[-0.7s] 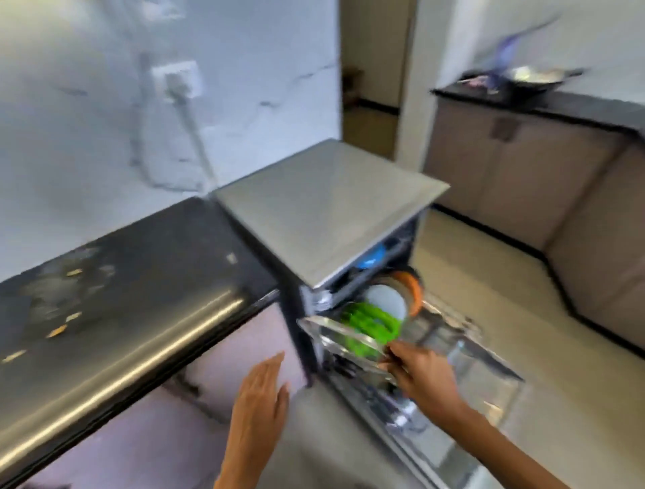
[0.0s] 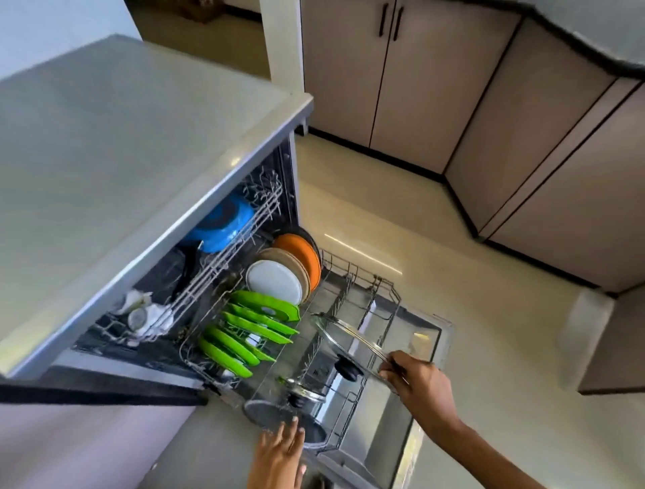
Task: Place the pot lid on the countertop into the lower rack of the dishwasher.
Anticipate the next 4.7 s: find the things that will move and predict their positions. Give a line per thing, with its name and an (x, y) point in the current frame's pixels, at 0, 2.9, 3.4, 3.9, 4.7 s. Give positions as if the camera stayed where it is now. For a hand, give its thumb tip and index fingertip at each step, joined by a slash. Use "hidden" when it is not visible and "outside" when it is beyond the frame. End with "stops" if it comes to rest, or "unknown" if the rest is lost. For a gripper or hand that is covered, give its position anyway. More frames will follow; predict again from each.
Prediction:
large glass lid with thick steel rim: (353, 349) (322, 361) (322, 362) (326, 368) (326, 368)
right hand: (381, 371)/(386, 371) (348, 368)/(346, 367) (352, 388)/(353, 362) (353, 422)/(359, 395) outside

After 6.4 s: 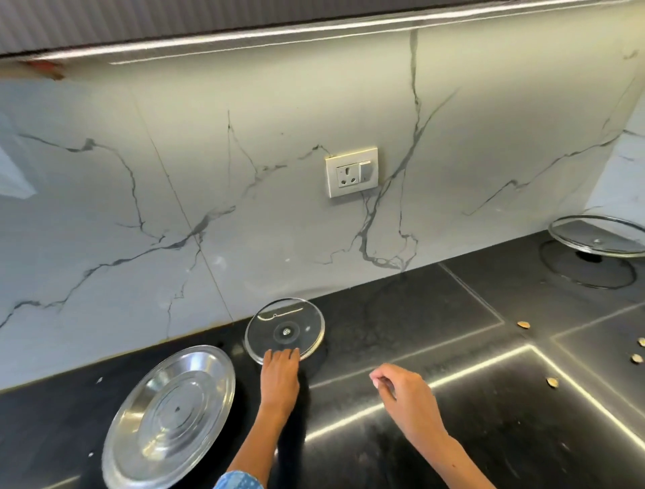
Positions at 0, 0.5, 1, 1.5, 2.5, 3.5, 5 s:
small glass lid with black knob: (285, 330) (307, 377) hidden hidden hidden hidden hidden
left hand: (284, 398)/(293, 369) (294, 402)/(302, 398) outside unknown
right hand: (375, 382)/(369, 380) (433, 449)/(425, 441) unknown

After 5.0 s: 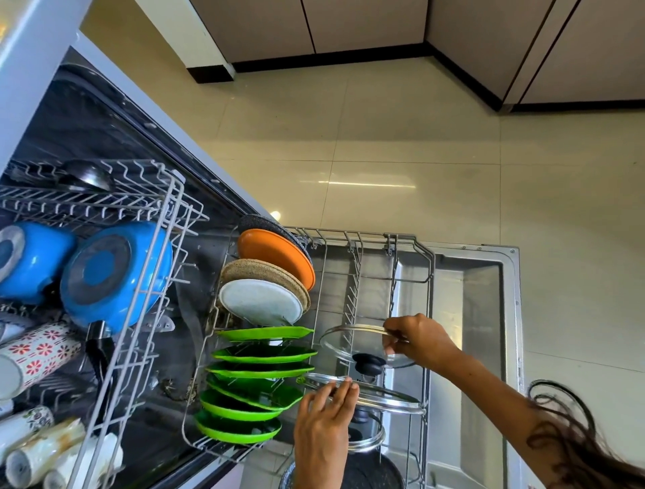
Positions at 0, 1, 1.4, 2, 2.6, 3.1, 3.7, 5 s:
left hand: (345, 408)/(357, 390) (341, 416)/(357, 385) outside unknown
right hand: (389, 343)/(388, 342) (380, 350)/(377, 319) (444, 400)/(427, 388) unknown

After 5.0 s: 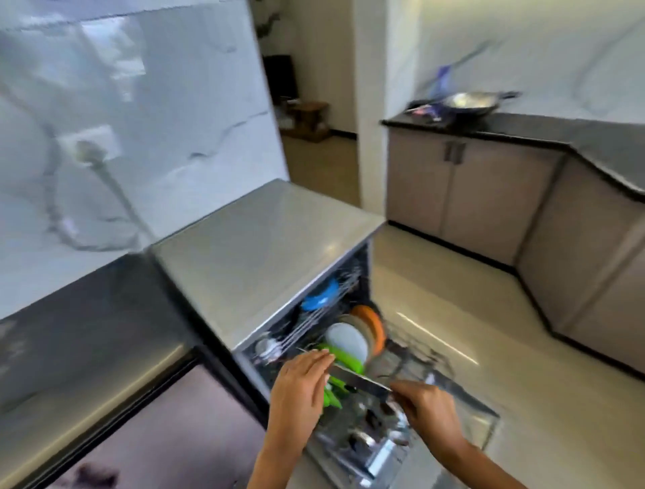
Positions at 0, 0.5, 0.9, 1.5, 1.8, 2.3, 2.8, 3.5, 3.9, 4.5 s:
stainless steel lid: (350, 377) (414, 335) (417, 350) (413, 364) (404, 369) stops
left hand: (325, 373)/(334, 355) (387, 379)/(387, 372) (412, 398)/(410, 374) (413, 400)/(408, 385) (414, 399)/(407, 387) (391, 394)/(384, 398) (291, 373)/(295, 376) outside outside outside
right hand: (391, 400)/(388, 394) (438, 351)/(439, 354) (438, 352)/(435, 352) (427, 358)/(427, 356) (421, 364)/(419, 361) (418, 378)/(424, 368) (305, 336)/(297, 335) outside outside outside

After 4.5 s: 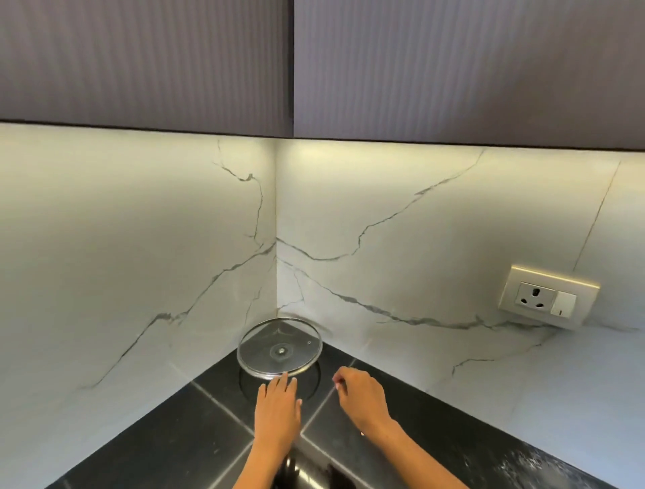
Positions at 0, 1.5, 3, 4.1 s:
glass lid with thin steel rim: (280, 349) outside hidden hidden
left hand: (301, 389)/(295, 364) outside unknown
right hand: (339, 379)/(333, 378) outside unknown

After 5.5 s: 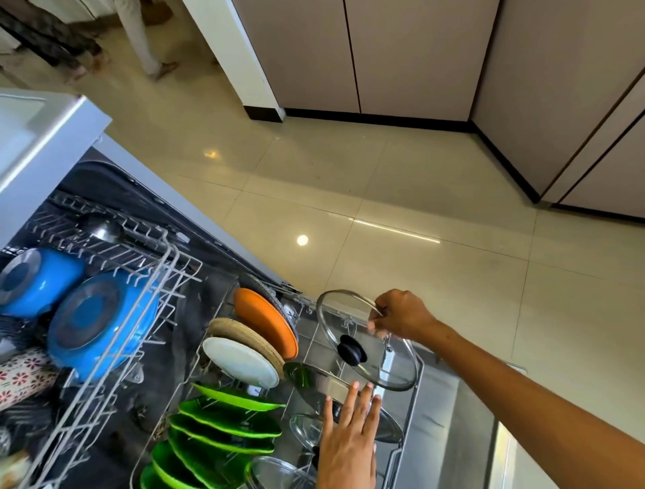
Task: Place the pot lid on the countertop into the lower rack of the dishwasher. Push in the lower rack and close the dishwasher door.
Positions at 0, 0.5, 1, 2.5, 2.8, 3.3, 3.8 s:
glass lid with thin steel rim: (367, 340) (367, 344) (367, 360) (369, 353) stops
lower dishwasher wire rack: (287, 403) (287, 403) (287, 403) (287, 403) (287, 403) (302, 421) (289, 409)
left hand: outside/(378, 401) (378, 484)/(375, 400) outside/(379, 407) outside outside outside outside
right hand: (371, 323)/(376, 323) (373, 329)/(380, 329) (370, 342)/(375, 340) outside outside outside outside

